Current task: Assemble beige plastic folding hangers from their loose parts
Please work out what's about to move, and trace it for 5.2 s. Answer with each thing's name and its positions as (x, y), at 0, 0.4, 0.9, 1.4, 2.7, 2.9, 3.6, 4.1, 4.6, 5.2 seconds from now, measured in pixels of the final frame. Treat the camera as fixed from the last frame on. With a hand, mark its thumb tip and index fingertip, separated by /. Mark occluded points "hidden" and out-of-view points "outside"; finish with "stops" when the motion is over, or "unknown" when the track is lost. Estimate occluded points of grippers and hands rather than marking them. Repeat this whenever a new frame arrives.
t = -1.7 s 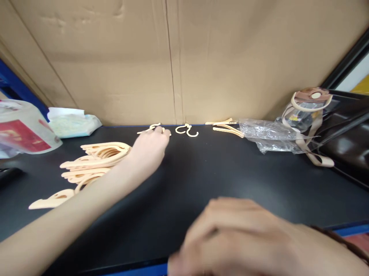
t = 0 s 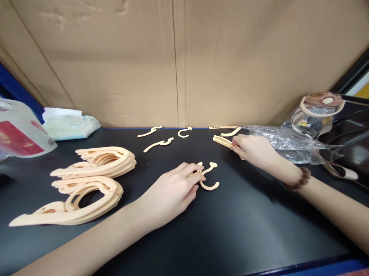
beige plastic hanger hook: (208, 178) (208, 178) (208, 178) (208, 178) (208, 178) (208, 178) (208, 178) (208, 178) (208, 178) (218, 185)
long curved beige hanger arm: (225, 140) (209, 157) (203, 159) stops
long curved beige hanger arm: (225, 144) (210, 161) (207, 164) (208, 164) (215, 168) stops
small beige hanger clip piece: (199, 165) (199, 176) (196, 175) (196, 178) (198, 173) (197, 172) (199, 173) (198, 179) (197, 182) (194, 183)
left hand: (194, 185)/(206, 181) (190, 182)/(215, 166) (187, 176)/(194, 177) (185, 177)/(195, 174) (191, 174)/(198, 174) (196, 173)/(201, 175) (198, 168)/(195, 178) (195, 172)/(194, 179) (195, 175)/(193, 180) (192, 176)/(186, 182)
right hand: (234, 145)/(237, 148) (218, 161)/(214, 159) (217, 163)/(211, 163) (214, 174)/(210, 170) (214, 170)/(209, 172) (215, 170)/(208, 171) (214, 168)/(207, 166) (224, 160)/(222, 161) (222, 159)/(223, 161) (219, 175)/(219, 179)

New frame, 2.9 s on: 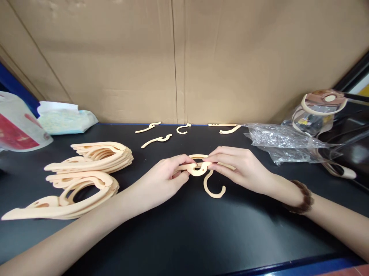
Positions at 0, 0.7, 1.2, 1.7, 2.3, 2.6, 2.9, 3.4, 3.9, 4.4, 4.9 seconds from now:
beige plastic hanger hook: (212, 185) (212, 185) (212, 185) (212, 185) (216, 182) (216, 183) (219, 185) (228, 139) (222, 143) (218, 147) (213, 157)
long curved beige hanger arm: (202, 156) (202, 156) (205, 156) (204, 156) (203, 155) (203, 155) (201, 155) (185, 153) (161, 169) (139, 182) (149, 172)
small beige hanger clip piece: (194, 169) (196, 169) (195, 175) (194, 179) (191, 180) (180, 188) stops
left hand: (193, 170)/(199, 172) (195, 165)/(193, 175) (192, 169)/(191, 176) (192, 172)/(191, 177) (189, 173)/(183, 179) (184, 165)/(185, 166) (180, 164)/(184, 164) (171, 141)/(173, 143) (175, 136)/(165, 152) (203, 171)/(179, 189) (213, 190)/(196, 188)
right hand: (213, 167)/(206, 168) (211, 165)/(204, 163) (222, 157)/(221, 158) (221, 157)/(221, 158) (217, 173)/(217, 176) (218, 172)/(215, 175) (217, 172)/(216, 176) (219, 148)/(220, 151) (215, 153)/(215, 155) (214, 157)/(210, 161) (211, 169)/(209, 170)

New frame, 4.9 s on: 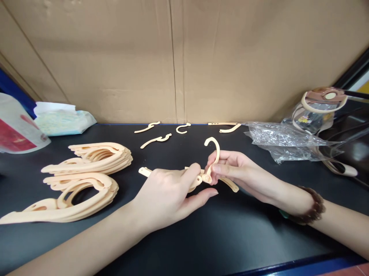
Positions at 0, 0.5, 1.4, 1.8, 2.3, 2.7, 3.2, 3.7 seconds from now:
beige plastic hanger hook: (214, 156) (200, 174) (210, 162) (205, 162) (208, 144) (185, 133) (184, 135) (200, 143)
long curved beige hanger arm: (148, 172) (167, 174) (154, 161) (156, 158) (141, 173) (180, 167) (177, 176) (184, 183)
long curved beige hanger arm: (226, 180) (226, 180) (226, 180) (226, 180) (226, 180) (208, 169) (234, 152) (211, 173)
left hand: (214, 190)/(196, 188) (233, 201)/(209, 196) (212, 184)/(196, 185) (204, 181)/(187, 190) (198, 167)/(192, 175) (192, 155)/(193, 153) (196, 155)/(196, 151) (203, 166)/(212, 158)
right hand: (211, 168)/(209, 170) (200, 194)/(194, 193) (205, 176)/(206, 180) (199, 179)/(204, 181) (210, 167)/(210, 162) (230, 165)/(233, 166) (237, 125)/(227, 124) (212, 175)/(214, 186)

